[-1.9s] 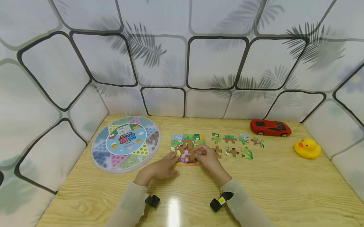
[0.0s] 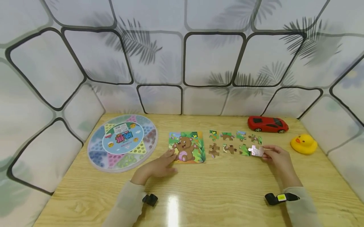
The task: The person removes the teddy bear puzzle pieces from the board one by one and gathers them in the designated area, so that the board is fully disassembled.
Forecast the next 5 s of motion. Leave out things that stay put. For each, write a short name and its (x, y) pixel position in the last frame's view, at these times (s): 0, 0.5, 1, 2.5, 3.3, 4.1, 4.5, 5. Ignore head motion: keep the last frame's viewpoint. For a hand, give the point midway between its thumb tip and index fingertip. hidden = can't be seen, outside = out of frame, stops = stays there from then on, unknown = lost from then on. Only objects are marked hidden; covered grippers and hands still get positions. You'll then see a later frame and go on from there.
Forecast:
right hand: (261, 147) (266, 149) (271, 150) (216, 150) (181, 155) stops

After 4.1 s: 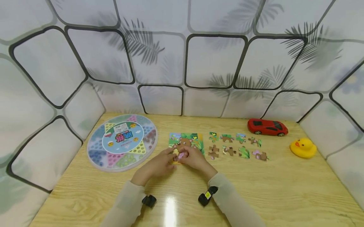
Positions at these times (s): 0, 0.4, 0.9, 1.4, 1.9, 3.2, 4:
yellow, pink and brown jigsaw piece: (179, 154) (178, 155) (177, 155) (179, 155) (181, 155) (274, 153) (280, 156)
right hand: (179, 156) (179, 156) (179, 153) (180, 152) (184, 151) (274, 148) (282, 152)

